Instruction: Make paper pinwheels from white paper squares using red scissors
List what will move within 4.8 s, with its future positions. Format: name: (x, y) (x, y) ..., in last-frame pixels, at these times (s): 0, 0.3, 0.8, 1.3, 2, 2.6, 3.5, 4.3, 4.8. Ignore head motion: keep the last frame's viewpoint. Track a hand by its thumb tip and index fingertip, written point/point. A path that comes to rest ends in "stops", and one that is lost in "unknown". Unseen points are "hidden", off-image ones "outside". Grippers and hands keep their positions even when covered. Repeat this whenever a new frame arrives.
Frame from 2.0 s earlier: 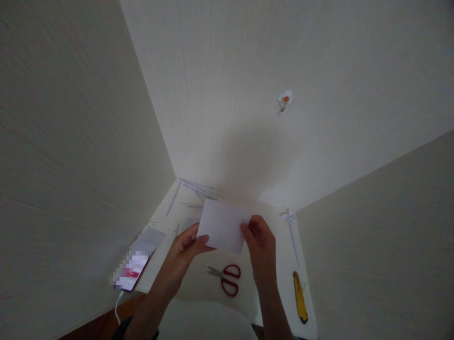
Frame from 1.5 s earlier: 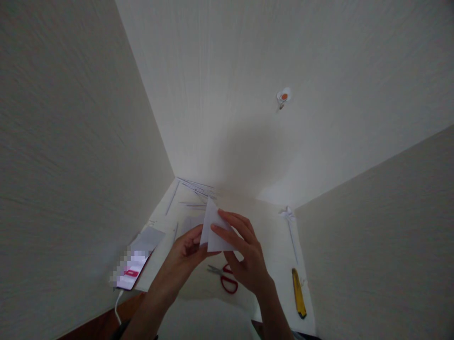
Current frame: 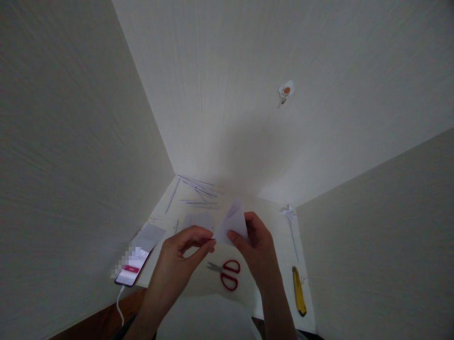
white paper square: (232, 226) (233, 226) (233, 226) (233, 225) (233, 224) (229, 235) (225, 234) (216, 222) (210, 218)
left hand: (215, 242)/(213, 243) (215, 242)/(213, 242) (216, 242)/(214, 243) (214, 242)/(214, 243) (213, 240)/(213, 243) (207, 239)/(206, 244) (203, 234)/(202, 242) (198, 231)/(195, 234) (194, 228)/(191, 228)
right hand: (228, 233)/(232, 225) (228, 235)/(233, 227) (228, 235)/(234, 226) (228, 234)/(233, 226) (227, 234)/(232, 226) (234, 230)/(240, 237) (234, 231)/(236, 233) (230, 235)/(232, 236) (230, 236)/(231, 235)

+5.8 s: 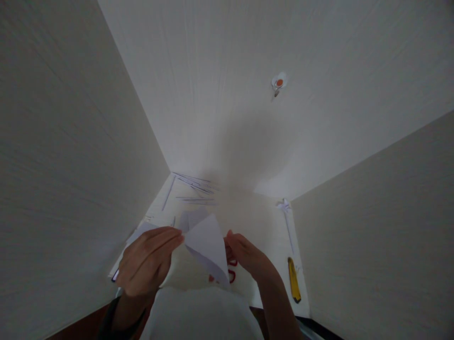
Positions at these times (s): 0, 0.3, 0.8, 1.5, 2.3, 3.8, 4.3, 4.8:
white paper square: (209, 246) (211, 253) (213, 246) (218, 240) (216, 247) (207, 231) (207, 226) (205, 223)
left hand: (171, 240)/(188, 244) (176, 246)/(190, 249) (183, 225)/(188, 219) (196, 234)/(198, 237) (194, 238)/(194, 246) (184, 227)/(184, 231) (183, 226)/(181, 229) (180, 226)/(179, 230)
right hand: (226, 227)/(213, 259) (217, 232)/(210, 250) (219, 234)/(217, 238) (228, 231)/(227, 242) (233, 222)/(236, 232) (217, 233)/(219, 244) (216, 234)/(218, 245) (213, 240)/(216, 248)

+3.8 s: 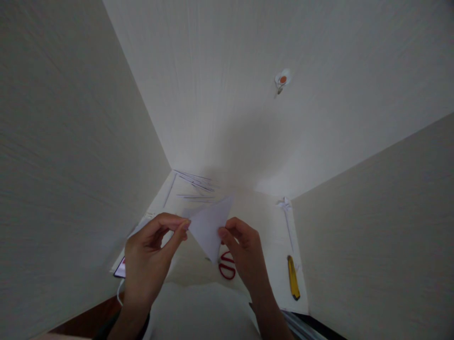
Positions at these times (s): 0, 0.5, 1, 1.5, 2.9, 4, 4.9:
white paper square: (209, 227) (209, 222) (207, 219) (207, 220) (221, 247) (213, 232) (212, 239)
left hand: (187, 223)/(187, 227) (186, 221)/(184, 225) (183, 222)/(181, 225) (182, 222)/(181, 226) (184, 236)/(193, 244) (199, 227)/(197, 241) (201, 225)/(205, 227)

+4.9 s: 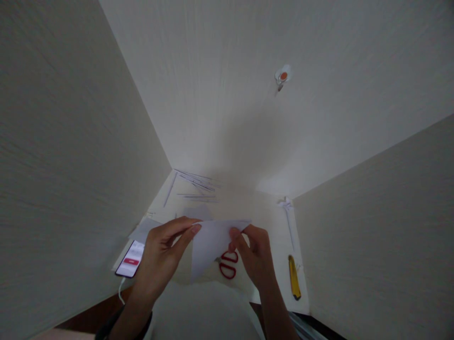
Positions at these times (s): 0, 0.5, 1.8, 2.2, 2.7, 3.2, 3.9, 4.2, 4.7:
white paper square: (212, 240) (207, 239) (223, 223) (224, 225) (215, 225) (224, 222) (215, 232) (235, 226) (218, 223)
left hand: (200, 225)/(204, 227) (199, 225)/(201, 227) (225, 245)/(219, 252) (224, 249)/(216, 257) (215, 246)/(204, 258) (219, 249)/(205, 263) (219, 243)/(206, 265) (198, 229)/(186, 250) (221, 234)/(209, 257)
right hand: (230, 227)/(229, 253) (236, 221)/(236, 249) (222, 233)/(221, 259) (239, 223)/(247, 253) (278, 214)/(275, 240) (244, 227)/(241, 263) (231, 238)/(234, 273) (248, 232)/(251, 265) (231, 235)/(226, 266)

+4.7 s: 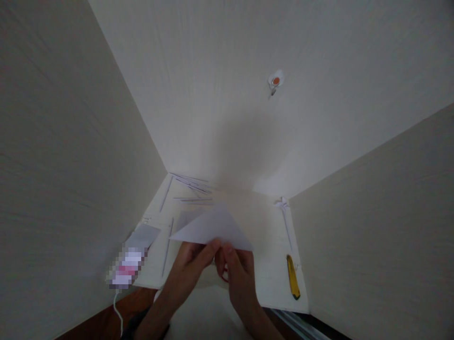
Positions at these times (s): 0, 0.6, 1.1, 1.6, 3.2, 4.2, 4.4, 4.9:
white paper square: (216, 228) (191, 235) (194, 229) (194, 223) (159, 229) (171, 229) stops
left hand: (219, 239)/(208, 262) (210, 238)/(204, 251) (217, 232)/(213, 257) (220, 231)/(214, 248) (202, 241)/(198, 256) (208, 245)/(202, 258) (209, 246)/(202, 259) (209, 247)/(208, 242)
right hand: (228, 239)/(225, 271) (230, 232)/(221, 258) (223, 267)/(225, 259) (228, 265)/(229, 256) unknown

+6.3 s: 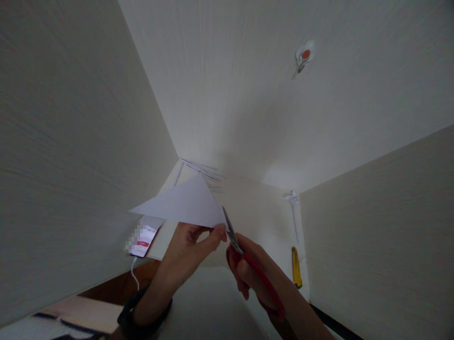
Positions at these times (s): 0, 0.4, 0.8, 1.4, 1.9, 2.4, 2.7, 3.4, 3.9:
white paper square: (188, 203) (189, 203) (189, 203) (189, 204) (193, 205) (195, 204) (196, 203) stops
left hand: (224, 227)/(223, 241) (225, 227)/(224, 240) (219, 221)/(217, 235) (219, 221)/(218, 233) (221, 223)/(223, 234) (224, 223)/(221, 237) (222, 221)/(217, 238) (225, 220)/(221, 236) (225, 221)/(218, 239)

